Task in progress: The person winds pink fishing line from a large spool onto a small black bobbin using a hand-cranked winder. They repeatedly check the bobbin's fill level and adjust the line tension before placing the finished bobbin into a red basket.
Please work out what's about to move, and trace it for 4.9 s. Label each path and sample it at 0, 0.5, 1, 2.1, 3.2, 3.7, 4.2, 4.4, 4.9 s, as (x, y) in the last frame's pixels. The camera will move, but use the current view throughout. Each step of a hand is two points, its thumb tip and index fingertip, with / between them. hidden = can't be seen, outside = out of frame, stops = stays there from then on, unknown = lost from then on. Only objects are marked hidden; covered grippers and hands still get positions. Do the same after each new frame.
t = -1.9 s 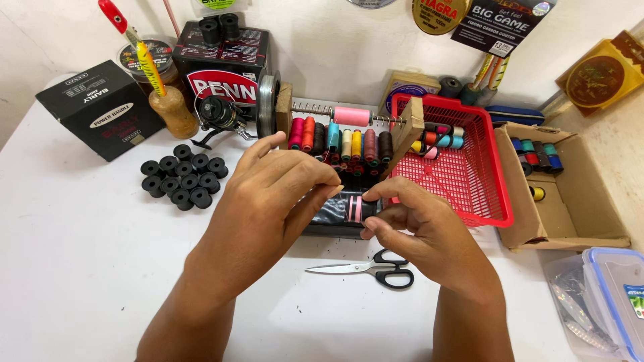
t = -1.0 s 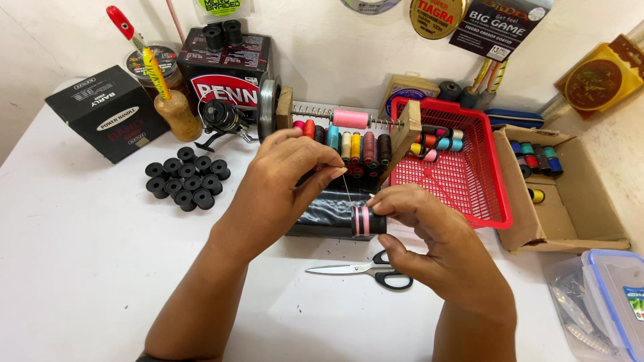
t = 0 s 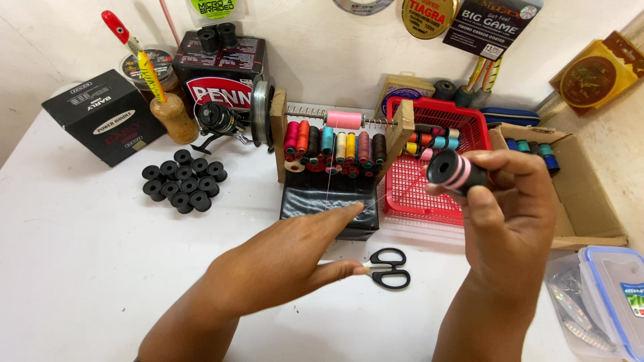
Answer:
small black bobbin with pink line: (456, 173) (411, 164) (400, 169) (366, 201) (366, 238) (442, 203) (432, 170) (414, 170) (377, 188)
left hand: (364, 270)/(361, 206) (336, 264)/(334, 249) (321, 238)/(319, 243) (314, 195)/(314, 198) (330, 172)/(328, 170) (364, 215)/(359, 213) (356, 244)/(363, 221) (356, 253)/(358, 227) (333, 227)/(329, 223)
right hand: (479, 187)/(485, 164) (429, 170)/(425, 153) (412, 179)/(414, 160) (377, 217)/(375, 194) (378, 257)/(373, 232) (467, 225)/(474, 193) (453, 181)/(453, 163) (431, 179)/(433, 160) (390, 201)/(388, 181)

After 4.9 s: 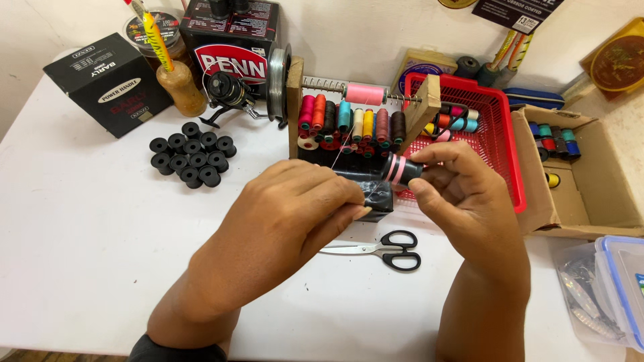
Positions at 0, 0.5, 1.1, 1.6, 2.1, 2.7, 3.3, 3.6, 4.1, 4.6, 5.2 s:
small black bobbin with pink line: (401, 169) (385, 203) (397, 225) (471, 185) (468, 139) (464, 133) (404, 158) (389, 176) (383, 188) (387, 203) (471, 232)
left hand: (360, 208)/(355, 204) (365, 183)/(358, 183) (371, 173)/(367, 169) (385, 191)/(383, 188) (378, 230)/(374, 201) (357, 227)/(347, 220) (348, 202)/(343, 204) (342, 167)/(337, 170) (344, 142)/(339, 144) (356, 146)/(349, 144) (395, 210)/(392, 211)
right hand: (414, 183)/(413, 162) (398, 223)/(395, 196) (408, 243)/(407, 218) (499, 209)/(508, 174) (490, 148)/(491, 134) (484, 141)/(486, 130) (416, 169)/(418, 150) (396, 193)/(393, 165) (390, 212)/(383, 186) (398, 222)/(391, 199) (498, 262)/(509, 221)

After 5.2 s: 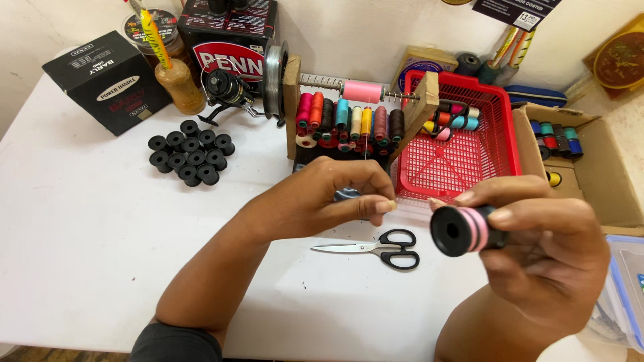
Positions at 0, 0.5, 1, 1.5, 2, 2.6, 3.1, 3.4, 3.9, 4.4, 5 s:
small black bobbin with pink line: (467, 230) (485, 149) (439, 145) (402, 164) (380, 204) (404, 240) (517, 185) (492, 139) (427, 150) (380, 184) (378, 205)
left hand: (390, 207)/(389, 208) (385, 291)/(406, 198) (367, 273)/(372, 235) (344, 204)/(343, 204) (335, 141)/(332, 138) (358, 148)/(356, 149) (400, 222)/(396, 209) (394, 272)/(401, 195) (365, 244)/(358, 245) (337, 159)/(335, 157) (349, 142)/(344, 143)
right hand: (495, 260)/(506, 219) (503, 168)/(513, 140) (454, 155)/(459, 137) (410, 178)/(411, 155) (390, 224)/(382, 198) (421, 264)/(419, 233) (553, 211)/(555, 173) (516, 148)/(521, 131) (440, 160)/(442, 139) (390, 202)/(388, 177) (389, 227)/(381, 200)

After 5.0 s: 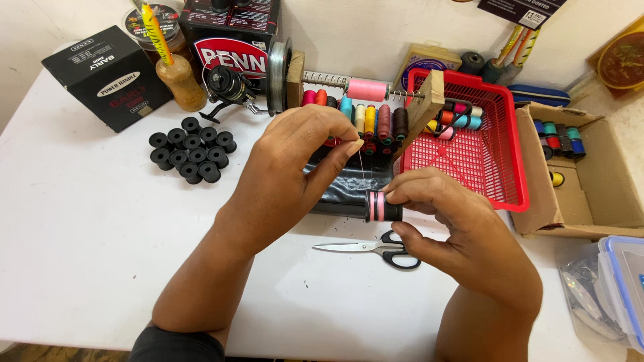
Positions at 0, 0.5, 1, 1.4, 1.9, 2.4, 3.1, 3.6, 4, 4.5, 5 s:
small black bobbin with pink line: (383, 206) (430, 212) (463, 145) (438, 143) (418, 149) (400, 142) (376, 178) (382, 202) (397, 190) (403, 174) (401, 160)
left hand: (355, 142)/(350, 143) (390, 173)/(389, 178) (399, 180)/(401, 183) (394, 175)/(398, 177) (388, 167)/(392, 170) (373, 149)/(365, 157) (366, 146)/(365, 149) (377, 155)/(376, 167) (374, 150)/(381, 162) (385, 171)/(397, 159) (383, 164)/(394, 142)
right hand: (393, 228)/(386, 200) (445, 239)/(461, 203) (475, 160)/(489, 141) (443, 163)/(467, 142) (416, 171)/(436, 155) (398, 158)/(395, 157) (383, 192)/(385, 172) (401, 220)/(400, 190) (422, 204)/(420, 178) (427, 183)/(421, 153) (405, 189)/(422, 139)

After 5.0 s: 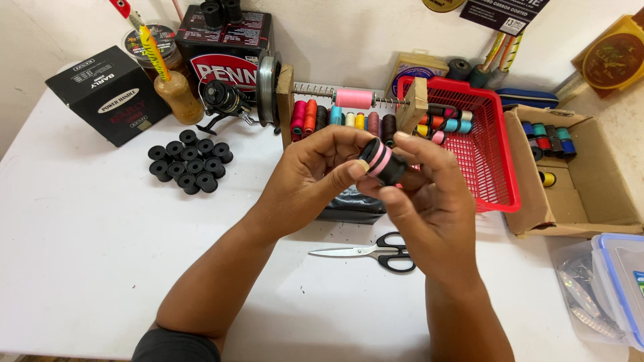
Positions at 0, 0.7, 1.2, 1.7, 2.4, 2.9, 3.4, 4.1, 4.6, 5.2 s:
left hand: (363, 167)/(375, 146) (360, 164)/(372, 146) (362, 167)/(376, 145) (359, 167)/(374, 141) (357, 173)/(376, 140) (357, 177)/(376, 144) (360, 182)/(378, 146) (356, 168)/(368, 143) stops
right hand: (386, 190)/(400, 143) (372, 187)/(387, 150) (374, 187)/(403, 142) (373, 186)/(398, 159) (370, 191)/(385, 158) (378, 197)/(390, 161) (375, 200)/(386, 158) (372, 175)/(374, 159) (375, 189)/(385, 156) (375, 189)/(382, 160)

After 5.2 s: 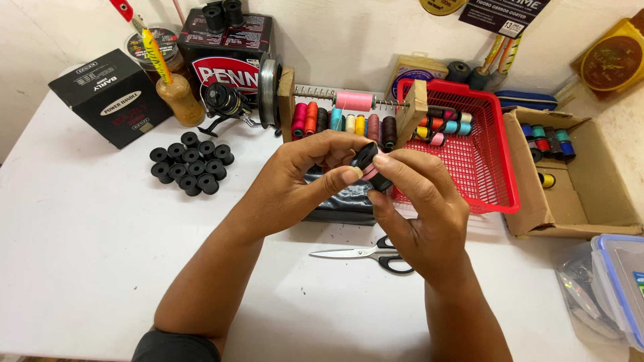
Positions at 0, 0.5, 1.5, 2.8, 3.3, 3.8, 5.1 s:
left hand: (357, 172)/(369, 147) (357, 171)/(371, 147) (359, 174)/(375, 147) (361, 174)/(370, 145) (360, 179)/(379, 142) (359, 178)/(375, 145) (360, 181)/(379, 137)
right hand: (376, 190)/(382, 161) (369, 178)/(404, 155) (377, 186)/(406, 153) (372, 182)/(383, 157) (378, 189)/(392, 156) (372, 193)/(395, 154) (372, 191)/(381, 163)

